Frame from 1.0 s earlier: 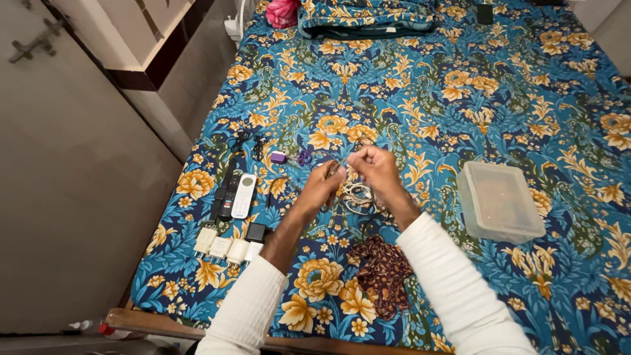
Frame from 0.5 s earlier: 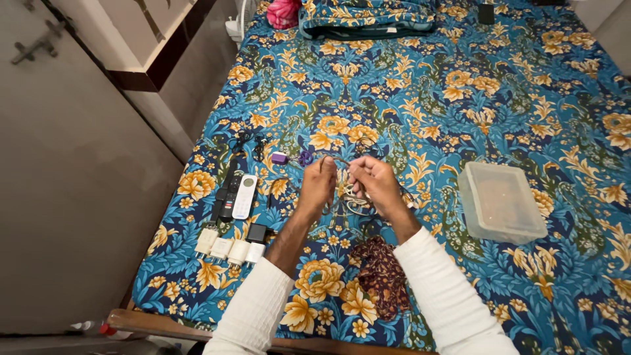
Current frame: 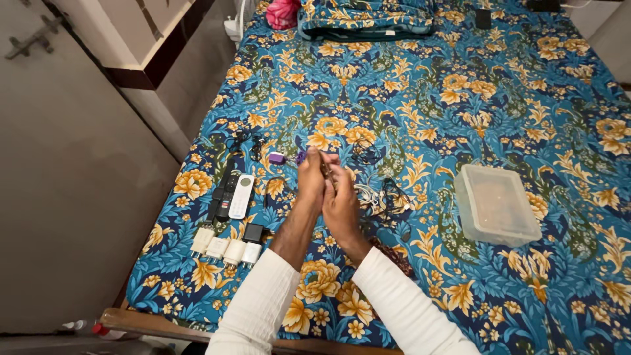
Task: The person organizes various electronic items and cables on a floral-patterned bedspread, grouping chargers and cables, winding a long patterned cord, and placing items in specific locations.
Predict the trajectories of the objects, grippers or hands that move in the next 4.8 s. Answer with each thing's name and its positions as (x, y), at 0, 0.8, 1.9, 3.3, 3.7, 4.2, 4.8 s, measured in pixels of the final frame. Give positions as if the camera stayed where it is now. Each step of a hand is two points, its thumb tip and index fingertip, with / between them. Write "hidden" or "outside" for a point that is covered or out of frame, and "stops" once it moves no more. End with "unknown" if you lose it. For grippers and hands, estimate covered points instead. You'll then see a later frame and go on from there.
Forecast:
left hand: (309, 146)/(327, 160) (335, 150)/(328, 172) (336, 162)/(333, 174) (347, 172)/(338, 171) (341, 174)/(342, 174) (329, 158)/(332, 174) (315, 160)/(322, 164)
right hand: (329, 180)/(329, 164) (337, 202)/(338, 202) (345, 170)/(345, 172) (339, 173)/(334, 173) (335, 161)/(339, 160) (337, 170)/(341, 174) (338, 179)/(334, 183)

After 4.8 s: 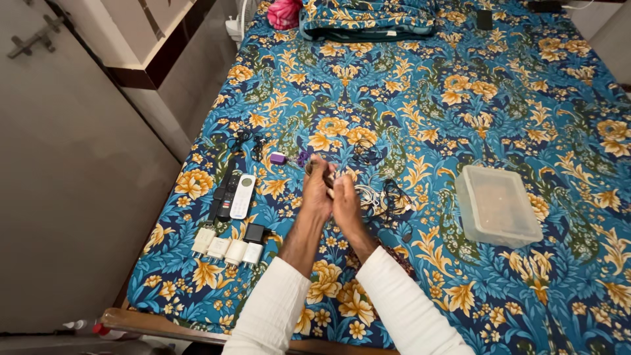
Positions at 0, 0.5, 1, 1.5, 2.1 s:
brown patterned cord: (326, 177) (320, 175) (322, 183) (333, 194) (347, 201)
left hand: (316, 160)/(323, 165) (299, 160)/(320, 170) (334, 195)/(319, 151) (339, 204)/(323, 213) (334, 217)/(339, 221)
right hand: (339, 180)/(335, 184) (326, 183)/(325, 172) (333, 176)/(326, 178) (330, 193)/(336, 192) (363, 168)/(359, 174)

